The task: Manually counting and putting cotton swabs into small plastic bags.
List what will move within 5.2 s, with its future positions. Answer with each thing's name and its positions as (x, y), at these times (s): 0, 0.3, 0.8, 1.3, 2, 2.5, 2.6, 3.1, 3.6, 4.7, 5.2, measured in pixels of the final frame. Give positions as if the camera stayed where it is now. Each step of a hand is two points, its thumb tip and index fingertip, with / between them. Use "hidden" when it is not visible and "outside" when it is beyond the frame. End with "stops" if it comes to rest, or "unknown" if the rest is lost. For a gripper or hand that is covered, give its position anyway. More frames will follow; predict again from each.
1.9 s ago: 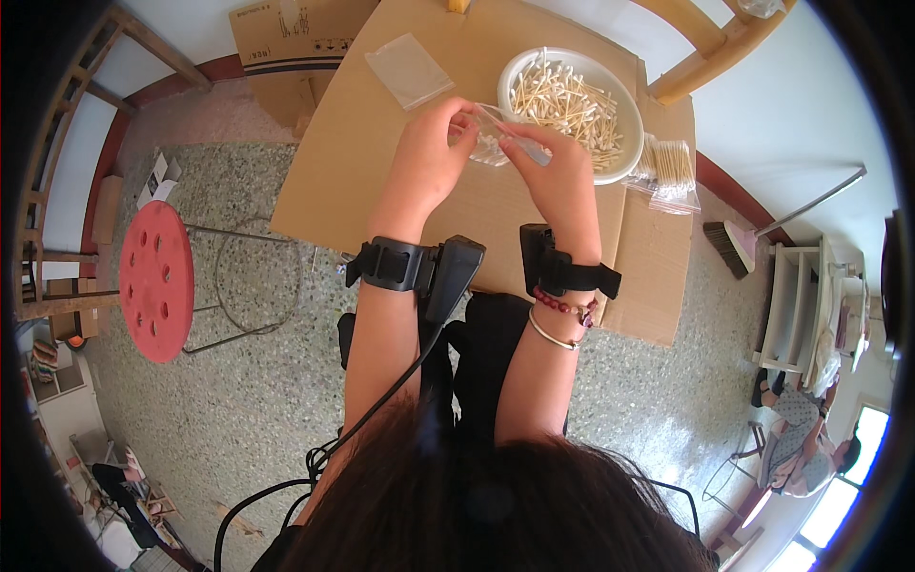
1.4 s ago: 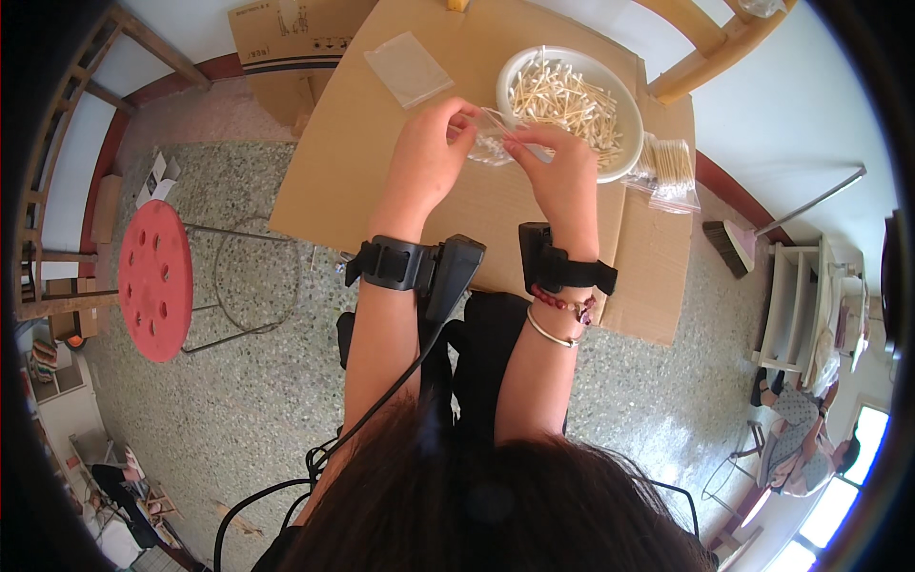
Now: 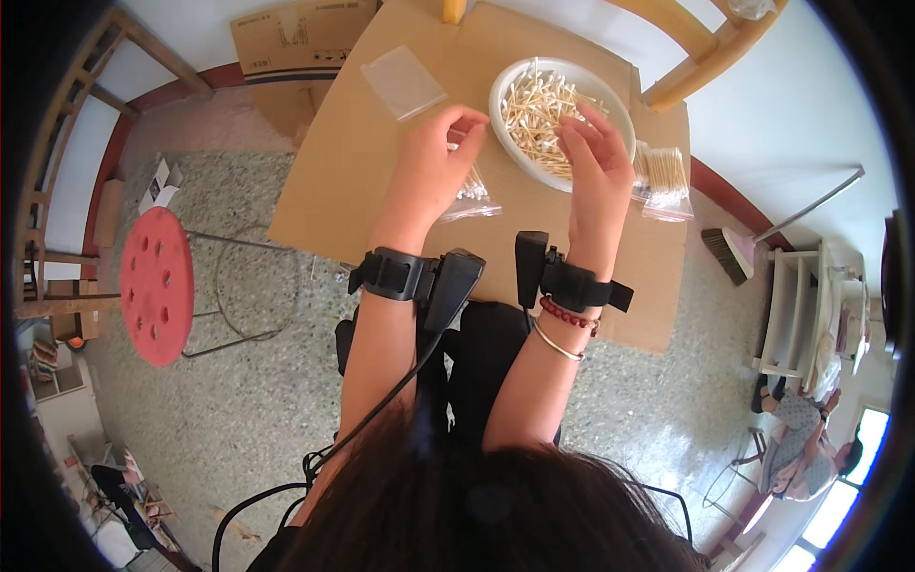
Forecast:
clear zip bag of cotton swabs: (469, 189) (469, 189) (469, 189) (469, 189) (469, 189) (463, 166) (475, 175) (484, 174) (486, 154) (464, 118) (446, 159)
wooden cotton swab: (566, 127) (515, 112) (521, 118) (519, 108) (564, 123) (572, 124) (571, 126) (542, 129) (507, 138) hidden hidden
left hand: (486, 128)/(480, 123) (514, 111)/(515, 104) (520, 125)/(517, 110) (515, 116)/(514, 106) (499, 167)/(489, 159) (467, 209)/(463, 194) (476, 191)/(472, 177) (486, 151)/(490, 149) (490, 153)/(496, 140) (452, 115)/(464, 99) (473, 183)/(471, 170)
right hand: (572, 128)/(577, 106) (556, 120)/(559, 95) (538, 119)/(551, 94) (525, 111)/(529, 96) (573, 110)/(571, 114) (579, 111)/(586, 105) (578, 110)/(585, 105) (552, 106)/(567, 103) (510, 124)/(526, 125) (537, 137)/(539, 135) (509, 150)/(521, 143)

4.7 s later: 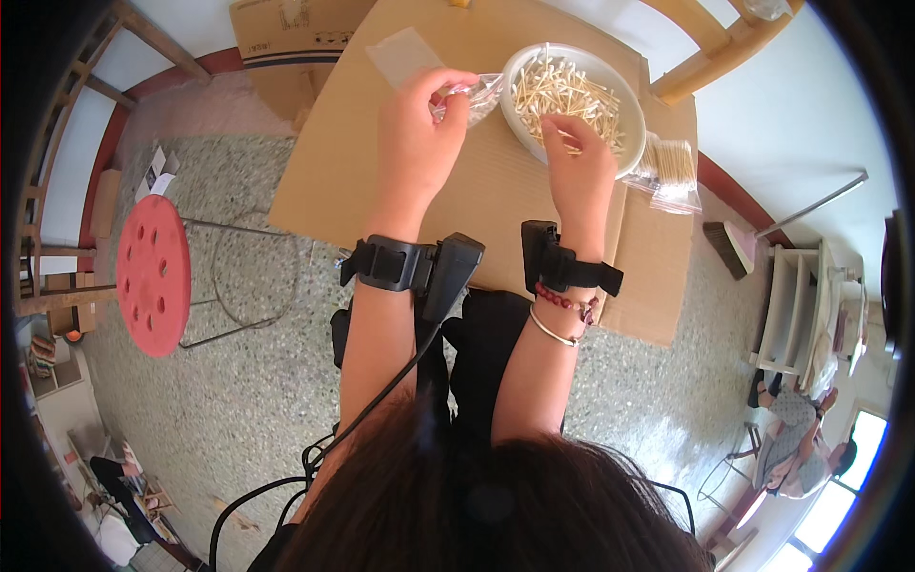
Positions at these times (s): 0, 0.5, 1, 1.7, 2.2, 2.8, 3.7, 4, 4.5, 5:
clear zip bag of cotton swabs: (478, 100) (460, 143) (475, 179) stops
wooden cotton swab: hidden hidden hidden hidden hidden (554, 114) (548, 118) (547, 109) (551, 107) (542, 98)
left hand: (462, 97)/(475, 82) (480, 168)/(478, 154) (478, 157)/(476, 144) (480, 158)/(477, 144) (483, 160)/(480, 146) (491, 155)/(489, 140) (496, 150)/(490, 148) (526, 109)/(526, 93) (542, 113)/(555, 97) (534, 111)/(539, 91)
right hand: (548, 122)/(549, 121) (518, 136)/(530, 128) (526, 135)/(540, 129) (539, 131)/(550, 127) (527, 129)/(543, 122) (552, 116)/(558, 95) (549, 117)/(552, 116) (539, 115)/(543, 114) (554, 114)/(549, 110) (544, 101)/(546, 87)

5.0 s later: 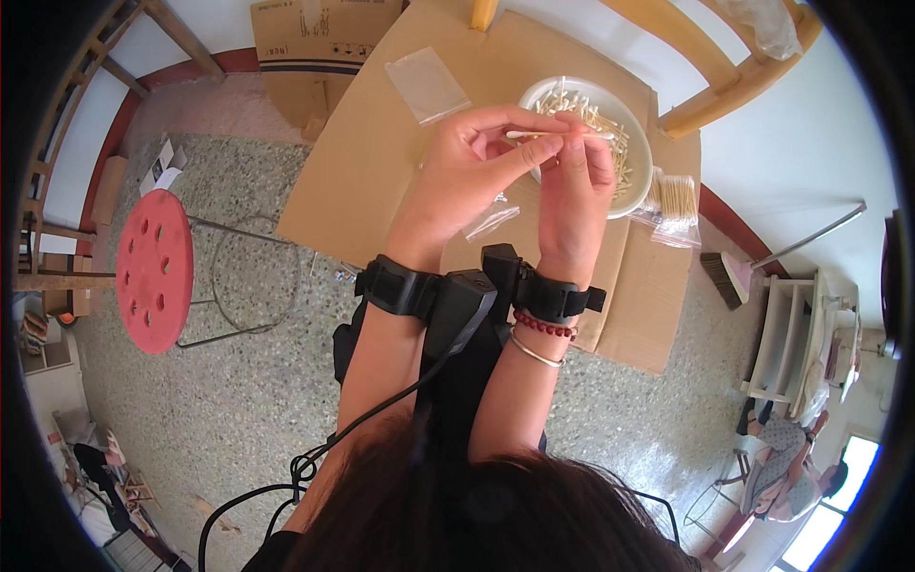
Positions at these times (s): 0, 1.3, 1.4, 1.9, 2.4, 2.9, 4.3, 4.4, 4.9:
clear zip bag of cotton swabs: (490, 212) (490, 212) (490, 212) (490, 212) (490, 212) (467, 170) (510, 152) stops
wooden cotton swab: (560, 134) (545, 115) (546, 119) (552, 119) (544, 115) (554, 124) (541, 131) hidden hidden
left hand: (553, 148)/(558, 128) (550, 130)/(552, 119) (550, 132)/(553, 121) (544, 122)/(547, 113) (528, 144)/(519, 142) (492, 225)/(487, 204) (520, 142)/(518, 133) stops
right hand: (562, 138)/(565, 124) (559, 133)/(558, 120) (556, 134)/(559, 119) (570, 128)/(562, 124) (555, 123)/(547, 123) (572, 126)/(566, 127) (546, 130)/(551, 119) (544, 130)/(555, 120) (537, 133)/(539, 133)

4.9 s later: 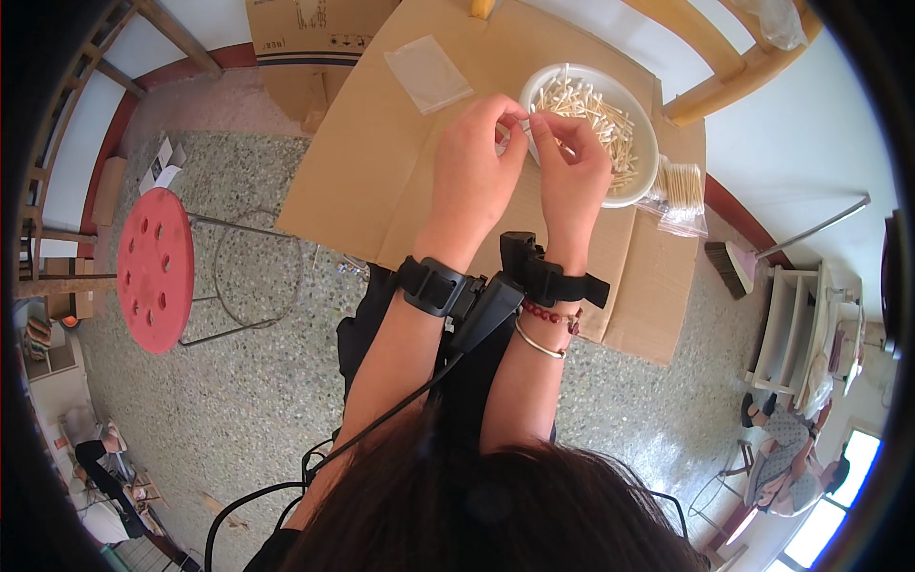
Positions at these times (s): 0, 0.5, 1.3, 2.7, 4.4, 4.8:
clear zip bag of cotton swabs: (509, 134) (503, 125) (472, 155) hidden (481, 183) (481, 183)
left hand: (522, 128)/(520, 119) (502, 117)/(506, 102) (487, 191)/(483, 181) (528, 155)/(516, 152) (561, 112)/(556, 105) (562, 99)/(567, 89)
right hand: (539, 119)/(541, 120) (513, 134)/(515, 123) (532, 148)/(550, 135) (550, 140)/(552, 143) (577, 109)/(574, 92) (599, 104)/(586, 92)

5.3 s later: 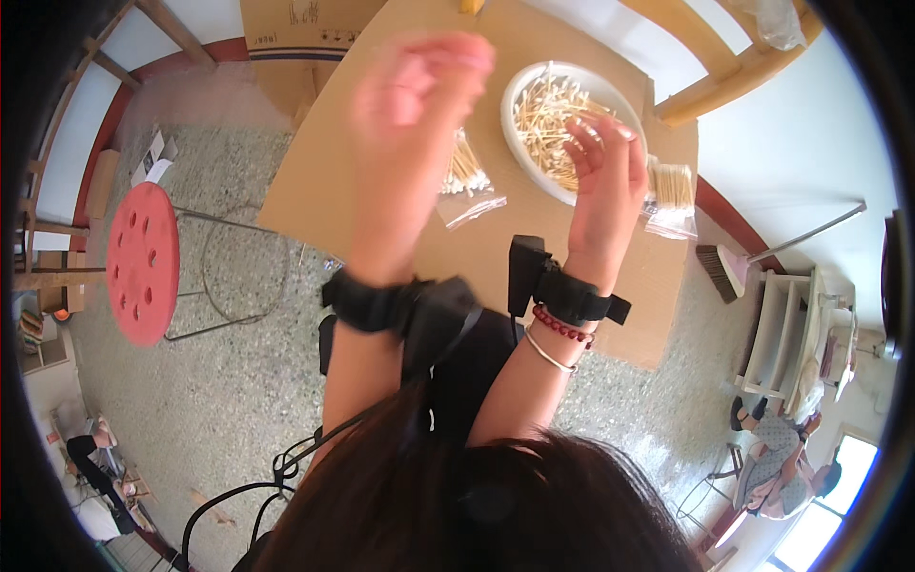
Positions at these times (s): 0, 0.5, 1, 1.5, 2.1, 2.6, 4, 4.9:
clear zip bag of cotton swabs: (462, 173) (462, 173) (462, 173) (462, 173) (462, 173) (463, 145) (451, 150) (465, 189)
wooden cotton swab: (603, 124) (594, 107) (598, 116) (583, 118) (573, 114) (545, 121) hidden hidden
left hand: (454, 58)/(459, 46) (140, 163)/(196, 179) (117, 150)/(191, 131) (71, 363)/(143, 227) (453, 215)/(434, 195) (452, 150)/(447, 143) (439, 107)/(443, 100) (450, 187)/(446, 171)
right hand: (604, 118)/(595, 117) (604, 109)/(592, 104) (603, 115)/(595, 106) (591, 110)/(583, 111) (585, 116)/(586, 110) (564, 115)/(579, 102) (473, 143)/(481, 137) (493, 198)/(499, 190)

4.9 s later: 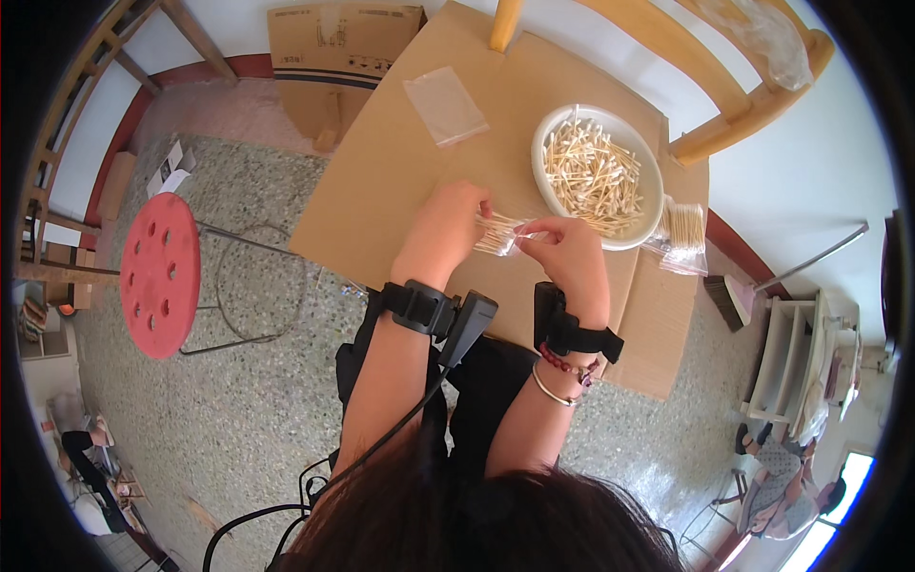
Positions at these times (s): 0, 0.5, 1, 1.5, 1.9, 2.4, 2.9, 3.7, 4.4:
left hand: (483, 231)/(480, 216) (487, 224)/(481, 214) (476, 229)/(479, 208) (464, 220)/(470, 195) (473, 225)/(470, 204) (476, 219)/(471, 207) (467, 209)/(462, 202) (460, 231)/(461, 204) (451, 232)/(461, 207)
right hand: (523, 244)/(528, 236) (510, 242)/(521, 248) (521, 238)/(527, 245) (527, 254)/(532, 258) (514, 242)/(523, 247) (504, 235)/(514, 244) (507, 240)/(519, 245) (531, 226)/(529, 230) (530, 225)/(530, 232)

